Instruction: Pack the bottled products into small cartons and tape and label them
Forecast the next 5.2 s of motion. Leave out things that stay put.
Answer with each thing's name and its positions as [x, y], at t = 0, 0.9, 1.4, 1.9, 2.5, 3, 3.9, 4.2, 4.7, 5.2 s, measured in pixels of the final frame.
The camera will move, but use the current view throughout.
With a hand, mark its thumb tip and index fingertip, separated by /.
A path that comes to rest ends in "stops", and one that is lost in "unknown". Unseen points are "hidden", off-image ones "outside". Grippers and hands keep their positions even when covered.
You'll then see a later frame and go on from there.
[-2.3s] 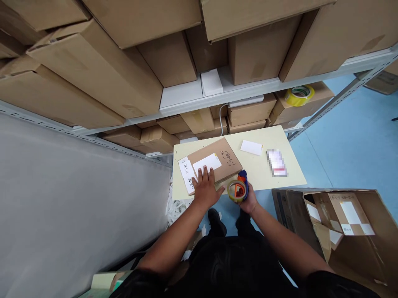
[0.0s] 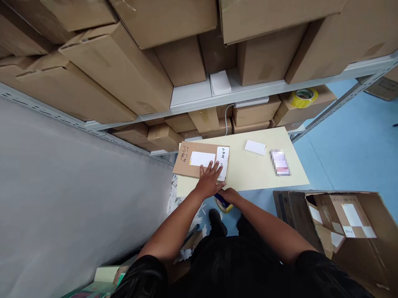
flat brown cardboard box: [201, 161] [210, 161] [211, 164] [209, 168] [210, 169] [206, 169] [223, 148] stops
left hand: [223, 182]/[223, 167] [187, 175]/[187, 173] [180, 183]/[189, 179] [176, 178]/[181, 169] [173, 189]/[178, 185] [196, 167]/[202, 165] [258, 151]/[260, 150] [251, 142]/[247, 140] [248, 140]/[244, 140] [247, 139]/[245, 140]

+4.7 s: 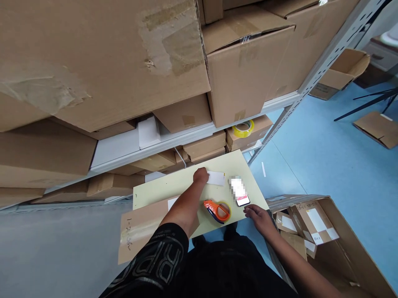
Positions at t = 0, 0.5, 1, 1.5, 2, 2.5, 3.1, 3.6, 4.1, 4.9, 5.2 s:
white adhesive label: [215, 178] [215, 178] [216, 178] [219, 181] [215, 176] [214, 177] [215, 178] [202, 178] [189, 186] [150, 212] [145, 227]
left hand: [208, 174]/[206, 173] [206, 174]/[205, 174] [209, 175]/[210, 176] [213, 176]/[213, 177] [227, 184]/[220, 181] [219, 182]/[219, 182] [204, 178]/[204, 175] [194, 173]/[195, 176] [176, 179]/[175, 181] [137, 240]/[143, 229] [86, 272]/[103, 256]
right hand: [246, 208]/[244, 210] [243, 209]/[241, 210] [242, 209]/[240, 210] [238, 204]/[236, 206] [240, 207]/[239, 209] [239, 205]/[238, 207] [223, 191]/[222, 192] [209, 182]/[208, 171] [209, 181]/[208, 171] [158, 218]/[161, 216] [135, 253]/[150, 245]

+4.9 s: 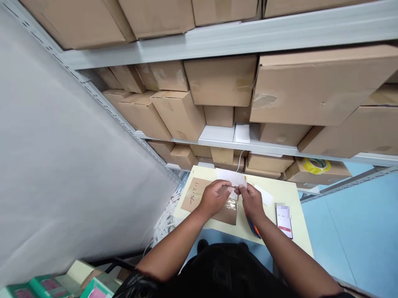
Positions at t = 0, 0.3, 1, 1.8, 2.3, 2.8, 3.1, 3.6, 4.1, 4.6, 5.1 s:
white adhesive label: [231, 179] [224, 187] [192, 206] [209, 203] [208, 204] [204, 203] [200, 192] [192, 193] [188, 206] [190, 198] [190, 201]
white label backing paper: hidden hidden hidden hidden hidden hidden hidden hidden [179, 206] [141, 208] [138, 217]
left hand: [229, 188]/[230, 185] [198, 187]/[201, 186] [173, 192]/[178, 195] [190, 192]/[192, 196] [191, 194]/[191, 198] [196, 199]/[196, 202] [199, 203]/[198, 207] [195, 204]/[195, 210] [170, 202]/[170, 203] [137, 209]/[138, 212] [134, 211]/[135, 210]
right hand: [240, 185]/[235, 186] [229, 194]/[230, 198] [201, 212]/[207, 215] [219, 208]/[223, 212] [216, 208]/[221, 213] [206, 205]/[210, 205] [195, 203]/[201, 210] [194, 204]/[197, 210] [198, 209]/[199, 214] [195, 203]/[194, 206] [196, 201]/[198, 204]

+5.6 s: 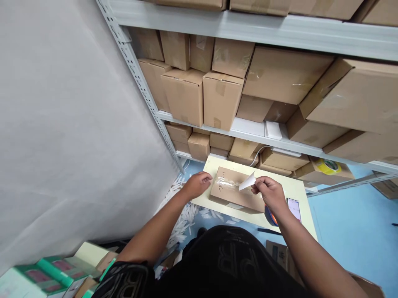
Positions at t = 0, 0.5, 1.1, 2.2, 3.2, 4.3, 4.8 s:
flat brown cardboard box: [237, 190] [237, 190] [237, 190] [237, 189] [262, 169] outside outside
white adhesive label: [247, 182] [258, 182] [257, 187] [239, 186] [268, 165] outside [335, 293]
left hand: [208, 182]/[211, 180] [249, 188]/[248, 192] [244, 185]/[243, 188] [220, 181]/[218, 176] [255, 166]/[250, 163] outside outside
right hand: [255, 181]/[255, 184] [263, 184]/[261, 188] [267, 191]/[265, 195] [261, 194]/[263, 192] [319, 181]/[306, 181] outside outside

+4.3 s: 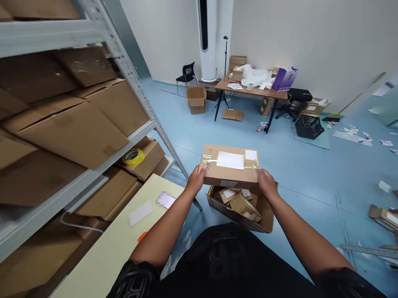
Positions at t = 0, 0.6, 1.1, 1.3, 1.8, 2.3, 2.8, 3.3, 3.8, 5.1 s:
flat brown cardboard box: [230, 165] [233, 197] stops
white adhesive label: [230, 161] [232, 195] stops
left hand: [204, 167]/[205, 165] [211, 163]/[212, 167] [160, 190]/[164, 190] [138, 216]/[144, 214] outside outside unknown
right hand: [259, 167]/[254, 173] [258, 171]/[259, 178] [223, 172]/[225, 176] [206, 169]/[207, 173] [168, 205]/[174, 207] outside unknown

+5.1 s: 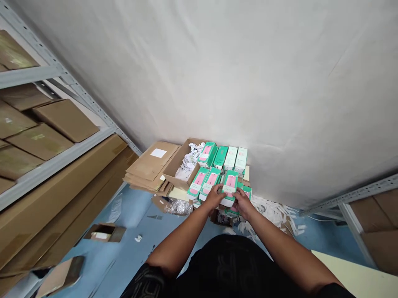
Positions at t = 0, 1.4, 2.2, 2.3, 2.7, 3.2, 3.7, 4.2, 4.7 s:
small green product carton: [229, 187] outside outside outside outside outside outside outside outside
left hand: [226, 194]/[224, 185] outside outside outside outside outside outside outside outside
right hand: [231, 193]/[233, 189] outside outside outside outside outside outside outside outside

